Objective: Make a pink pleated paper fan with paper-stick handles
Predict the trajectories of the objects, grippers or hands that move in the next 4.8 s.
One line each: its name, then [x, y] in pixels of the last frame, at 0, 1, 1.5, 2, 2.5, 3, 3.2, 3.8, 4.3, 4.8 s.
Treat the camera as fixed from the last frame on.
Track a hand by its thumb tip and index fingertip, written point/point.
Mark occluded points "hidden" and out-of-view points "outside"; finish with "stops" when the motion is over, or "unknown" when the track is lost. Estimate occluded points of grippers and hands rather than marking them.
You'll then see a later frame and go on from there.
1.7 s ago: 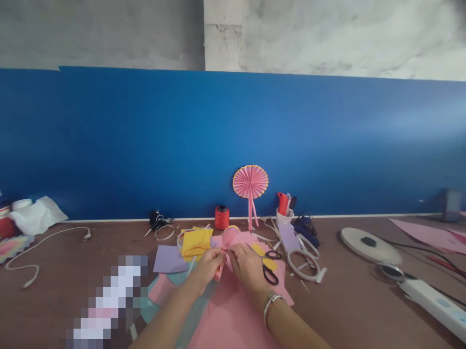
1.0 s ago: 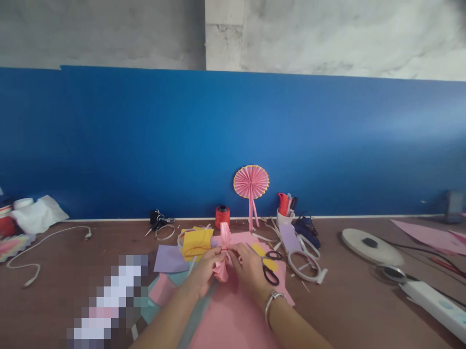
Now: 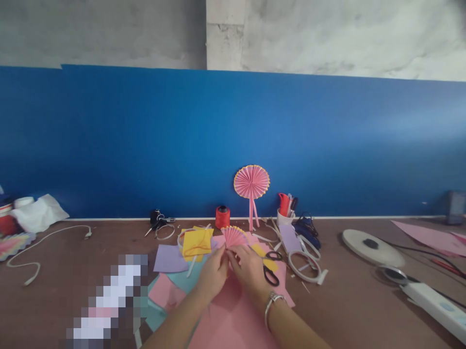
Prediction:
pink pleated paper fan with yellow edge: [229, 244] [227, 244] [230, 244] [230, 245] [223, 246] [221, 252] [216, 246] [217, 254] [217, 259] [217, 261]
left hand: [230, 254]/[233, 251] [227, 256]/[228, 247] [230, 250]/[229, 256] [226, 253]/[229, 256] [224, 248]/[223, 244] [223, 246]/[224, 247] [219, 242]/[218, 243] [217, 250]/[218, 253] [217, 255]/[217, 258] [218, 255]/[219, 257]
right hand: [232, 252]/[228, 255] [234, 251]/[231, 255] [234, 251]/[229, 253] [232, 252]/[230, 257] [237, 249]/[234, 250] [243, 248]/[240, 245] [235, 256]/[230, 253] [239, 251]/[233, 245] [237, 249]/[230, 246] [237, 248]/[231, 250]

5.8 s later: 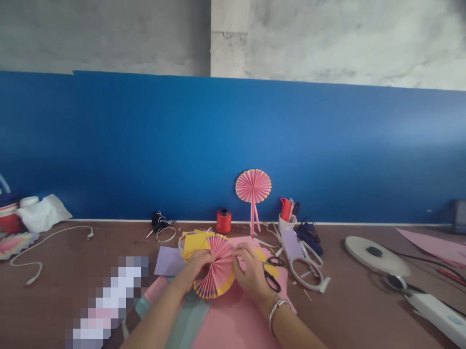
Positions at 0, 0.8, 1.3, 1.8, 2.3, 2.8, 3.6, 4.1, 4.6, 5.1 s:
pink pleated paper fan with yellow edge: [216, 264] [215, 262] [214, 254] [213, 256] [213, 254] [215, 253] [217, 253] [221, 255] [225, 262] [233, 269]
thin white double-sided tape roll: [307, 273] [307, 273] [307, 273] [307, 273] [307, 273] [307, 273] [307, 273] [307, 273] [306, 276] [270, 248]
left hand: [218, 257]/[217, 262] [217, 257]/[217, 259] [214, 248]/[215, 251] [214, 250]/[215, 253] [214, 248]/[214, 253] [215, 248]/[208, 240] [217, 248]/[209, 240] [219, 249]/[209, 240] [220, 255]/[210, 241] [221, 255]/[223, 241]
right hand: [238, 258]/[231, 260] [238, 257]/[231, 259] [235, 257]/[228, 255] [235, 257]/[227, 256] [236, 256]/[228, 258] [240, 253]/[233, 256] [241, 252]/[234, 255] [242, 255]/[233, 252] [298, 279]/[295, 272] [265, 252]/[261, 253]

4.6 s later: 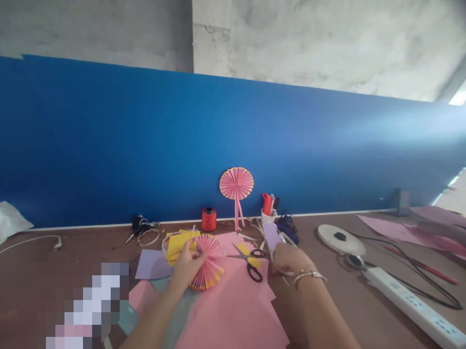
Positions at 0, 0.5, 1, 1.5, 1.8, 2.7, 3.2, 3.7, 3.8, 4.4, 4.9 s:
pink pleated paper fan with yellow edge: [207, 260] [212, 266] [214, 269] stops
thin white double-sided tape roll: [284, 264] [251, 242] [228, 240] [229, 239] [226, 246] [233, 245] [235, 243] [233, 241] [232, 240] [249, 239] [267, 250]
left hand: [206, 253]/[195, 239] [206, 253]/[208, 239] [221, 260]/[220, 238] [217, 259]/[224, 245] [215, 253]/[215, 256] [206, 246]/[197, 246] [205, 246]/[198, 248] [208, 249]/[204, 254] [209, 251]/[206, 257] [209, 246]/[205, 241] [208, 254]/[204, 237]
right hand: [278, 267]/[275, 261] [248, 246]/[245, 248] [227, 247]/[225, 250] [228, 252]/[227, 256] [225, 254]/[228, 258] [232, 247]/[227, 252] [233, 245]/[224, 246] [233, 241]/[225, 243] [232, 241]/[224, 240] [243, 240]/[237, 236] [231, 247]/[227, 251]

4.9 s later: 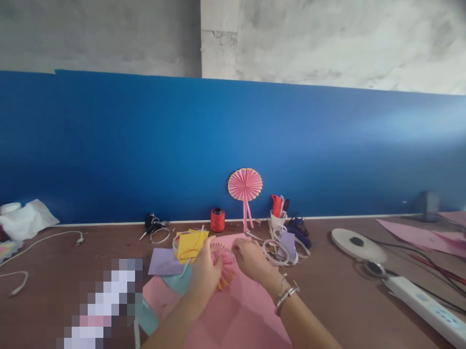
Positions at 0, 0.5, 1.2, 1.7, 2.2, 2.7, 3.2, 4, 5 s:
pink pleated paper fan with yellow edge: [224, 268] [222, 263] [222, 258] [224, 262] [222, 267] [223, 267] [223, 267] [225, 267] [223, 249]
short white strip of tape: [221, 246] [221, 248] hidden hidden [229, 263] [229, 264] [230, 264] [230, 263] [231, 240]
left hand: [217, 253]/[212, 237] [214, 269]/[213, 247] [219, 269]/[221, 262] [220, 269]/[222, 264] [218, 272]/[226, 260] [219, 273]/[228, 259] [220, 274]/[229, 260] [223, 268]/[229, 256] [221, 249]/[219, 237]
right hand: [239, 248]/[236, 251] [237, 260]/[228, 247] [243, 257]/[235, 242] [241, 242]/[240, 243] [241, 258]/[235, 264] [241, 259]/[234, 264] [241, 260]/[235, 264] [241, 262]/[235, 263] [248, 251]/[247, 256]

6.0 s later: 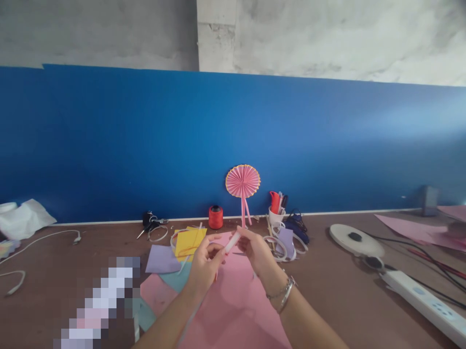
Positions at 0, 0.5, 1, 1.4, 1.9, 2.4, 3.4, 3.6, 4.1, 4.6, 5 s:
pink pleated paper fan with yellow edge: [226, 249] [226, 252] [225, 250] [221, 250] [222, 250] [222, 250] [221, 244] [216, 242] [209, 239] [209, 244] [214, 256]
short white strip of tape: [232, 241] [234, 239] [231, 237] [228, 233] [227, 235] [226, 235] [228, 230] [258, 220] hidden hidden hidden
left hand: [227, 248]/[222, 239] [229, 251]/[229, 259] [226, 248]/[226, 257] [222, 248]/[223, 258] [223, 248]/[225, 257] [224, 249]/[224, 257] [220, 246]/[221, 253] [216, 243]/[217, 248] [212, 237]/[212, 234] [211, 236]/[212, 236] [218, 247]/[215, 249]
right hand: [238, 228]/[236, 235] [240, 224]/[234, 236] [248, 222]/[242, 227] [228, 246]/[226, 252] [228, 245]/[226, 250] [227, 245]/[226, 250] [236, 239]/[232, 241] [266, 224]/[263, 226] [239, 242]/[240, 251] [233, 251]/[225, 254] [236, 240]/[228, 239]

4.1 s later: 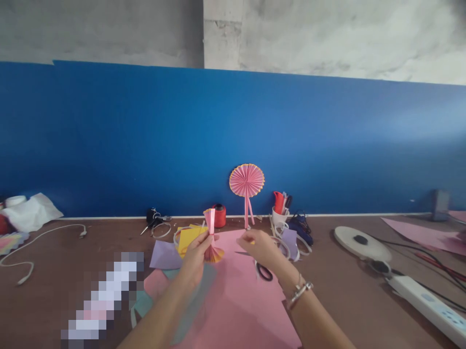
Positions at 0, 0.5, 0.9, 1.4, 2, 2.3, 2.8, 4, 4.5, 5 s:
pink pleated paper fan with yellow edge: [212, 238] [212, 242] [217, 254] [218, 255] [218, 253] [214, 245] [213, 243] [215, 243] [216, 241] [216, 245]
left hand: [215, 236]/[216, 232] [215, 234]/[215, 234] [221, 245]/[218, 247] [221, 250]/[221, 248] [219, 246]/[220, 246] [214, 238]/[216, 237] [213, 236]/[214, 236] [215, 236]/[217, 236] [214, 236]/[215, 234] [214, 234]/[215, 238]
right hand: [242, 241]/[243, 250] [236, 250]/[228, 253] [240, 239]/[231, 238] [239, 234]/[233, 228] [241, 237]/[233, 230] [238, 238]/[231, 231] [241, 239]/[230, 238] [237, 240]/[233, 245] [236, 236]/[230, 240] [235, 236]/[229, 241]

